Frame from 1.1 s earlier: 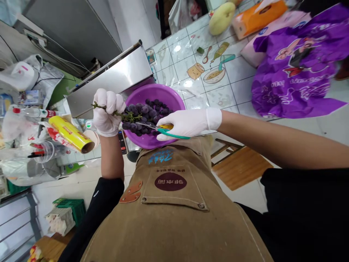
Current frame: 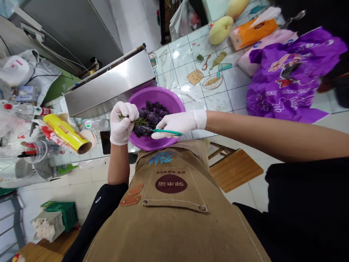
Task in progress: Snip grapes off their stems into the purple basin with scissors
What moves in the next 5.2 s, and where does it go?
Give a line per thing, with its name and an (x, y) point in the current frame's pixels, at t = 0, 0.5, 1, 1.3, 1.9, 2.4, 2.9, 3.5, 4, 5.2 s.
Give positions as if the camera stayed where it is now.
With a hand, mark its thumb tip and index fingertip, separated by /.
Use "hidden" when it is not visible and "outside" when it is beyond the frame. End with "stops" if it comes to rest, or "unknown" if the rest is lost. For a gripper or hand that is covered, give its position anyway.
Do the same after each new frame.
bunch of dark purple grapes: (141, 122) (143, 120) (145, 116) (141, 114) (142, 115) (141, 116) (139, 120) (143, 122) (144, 124) (144, 130)
green and yellow handled scissors: (156, 131) (157, 131) (166, 134) (161, 131) (156, 132) (163, 135) (161, 130) (160, 137) (161, 136) (161, 142)
left hand: (130, 117)/(122, 118) (131, 114)/(122, 115) (132, 107)/(124, 109) (130, 102)/(123, 105) (134, 104)/(127, 108) (132, 102)/(125, 106) (132, 107)/(124, 107) (137, 115)/(127, 112) (139, 119)/(127, 113) (140, 128)/(127, 123)
right hand: (147, 145)/(166, 137) (148, 142)/(167, 134) (158, 146)/(174, 140) (153, 143)/(164, 139) (145, 140)/(160, 138) (156, 145)/(166, 142) (157, 139)/(168, 135) (146, 145)/(163, 146) (149, 136)/(157, 149) unknown

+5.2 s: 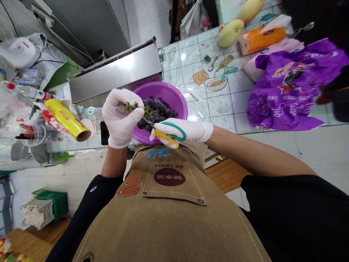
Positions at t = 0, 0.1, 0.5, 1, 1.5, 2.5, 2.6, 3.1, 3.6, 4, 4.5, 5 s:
bunch of dark purple grapes: (148, 114) (148, 114) (149, 115) (147, 104) (149, 106) (145, 106) (145, 106) (146, 106) (147, 106) (149, 111) stops
green and yellow handled scissors: (162, 132) (162, 132) (162, 134) (162, 132) (157, 131) (159, 139) (158, 137) (157, 132) (157, 132) (159, 131) (162, 139) (158, 136)
left hand: (145, 110)/(132, 106) (144, 113)/(131, 107) (144, 107)/(132, 103) (146, 93)/(130, 90) (145, 91)/(128, 90) (139, 89)/(120, 89) (139, 88)/(119, 90) (144, 89)/(123, 90) (145, 89)/(125, 95) (148, 102)/(129, 99) (150, 99)/(131, 98) (152, 99)/(131, 97)

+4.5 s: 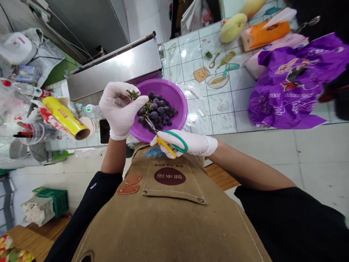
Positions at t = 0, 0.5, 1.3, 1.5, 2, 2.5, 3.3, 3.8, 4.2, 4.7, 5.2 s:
bunch of dark purple grapes: (149, 108) (149, 111) (149, 111) (149, 111) (149, 104) (149, 105) (145, 104) (134, 87) (133, 85) (144, 95) (144, 100)
green and yellow handled scissors: (161, 138) (157, 135) (155, 134) (156, 133) (165, 128) (162, 128) (158, 92) (144, 67) (136, 62) (187, 82) (176, 134)
left hand: (149, 97)/(130, 95) (151, 96)/(130, 95) (146, 96)/(133, 98) (144, 95)/(132, 97) (142, 83)/(134, 93) (140, 86)/(134, 95) (141, 80)/(130, 85) (136, 88)/(111, 79) (141, 98)/(137, 102) (143, 97)/(142, 89) (141, 101)/(142, 98)
right hand: (154, 131)/(152, 148) (148, 131)/(149, 145) (142, 141)/(160, 142) (144, 141)/(163, 140) (157, 131)/(165, 138) (150, 130)/(161, 137) (151, 107)/(153, 94) (126, 95)/(134, 80) (125, 100)/(132, 78) (165, 96)/(167, 77) (168, 137)/(162, 137)

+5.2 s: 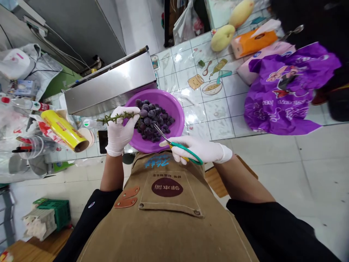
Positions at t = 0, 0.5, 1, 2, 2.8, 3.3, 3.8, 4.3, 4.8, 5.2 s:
bunch of dark purple grapes: (140, 114) (141, 114) (145, 116) (143, 111) (142, 115) (144, 119) (140, 116) (141, 119) stops
green and yellow handled scissors: (173, 145) (166, 145) (167, 145) (167, 142) (153, 125) (166, 123) (164, 139) (167, 133) (172, 126) (172, 128)
left hand: (136, 115)/(137, 112) (136, 115)/(139, 115) (144, 117)/(146, 118) (138, 107)/(138, 104) (138, 111)/(138, 110) (138, 116)/(137, 114) (133, 113)/(131, 110) (135, 114)/(134, 113) (140, 117)/(139, 114) (140, 116)/(139, 114)
right hand: (165, 150)/(159, 147) (162, 153)/(169, 151) (161, 150)/(173, 150) (160, 148)/(168, 148) (157, 125)/(150, 118) (157, 125)/(158, 113) (153, 143)/(156, 147) (162, 140)/(171, 140) (163, 136)/(181, 134) (168, 135)/(177, 135)

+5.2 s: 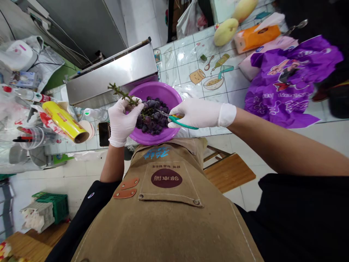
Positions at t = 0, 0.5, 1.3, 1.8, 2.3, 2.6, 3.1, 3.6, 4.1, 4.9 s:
bunch of dark purple grapes: (145, 108) (144, 109) (143, 109) (142, 111) (147, 115) (149, 115) (148, 114) (150, 115) (150, 115) (143, 112)
green and yellow handled scissors: (172, 119) (172, 117) (178, 115) (175, 116) (175, 118) (175, 118) (177, 120) (183, 122) (178, 120) (180, 116)
left hand: (141, 105)/(140, 103) (141, 106)/(140, 103) (137, 108)/(136, 106) (136, 109)/(135, 112) (142, 116)/(142, 119) (145, 117)/(146, 120) (145, 117)/(145, 118) (147, 117)/(149, 120) (149, 119)/(152, 120) (132, 112)/(123, 118)
right hand: (168, 126)/(177, 126) (170, 124)/(173, 122) (171, 125)/(177, 122) (162, 127)/(179, 127) (172, 127)/(191, 122) (169, 127)/(195, 124) (172, 129)/(188, 127) (171, 134)/(190, 136) (161, 123)/(176, 133) (169, 127)/(182, 131)

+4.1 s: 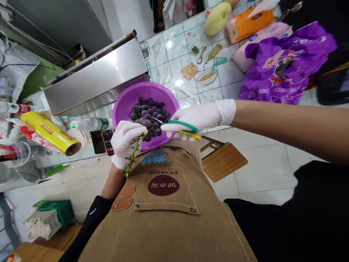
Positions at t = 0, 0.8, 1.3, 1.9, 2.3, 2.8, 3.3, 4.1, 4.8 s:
bunch of dark purple grapes: (144, 125) (136, 122) (118, 131) (132, 114) (136, 102) (129, 100) (126, 104) (125, 111) (126, 111)
green and yellow handled scissors: (173, 127) (175, 123) (166, 136) (164, 125) (162, 118) (164, 121) (161, 135) (147, 136) (148, 137)
left hand: (143, 129)/(147, 132) (123, 125)/(114, 130) (84, 125)/(73, 130) (118, 115)/(104, 114) (128, 101)/(120, 102) (119, 96)/(113, 98) (120, 102)/(114, 102) (106, 107)/(93, 111) (108, 107)/(99, 109)
right hand: (156, 132)/(173, 139) (165, 138)/(179, 136) (168, 151)/(155, 138) (164, 140)/(161, 134) (159, 128)/(165, 122) (160, 129)/(161, 123) (148, 147)/(158, 149) (141, 143)/(141, 131) (142, 145)/(132, 133)

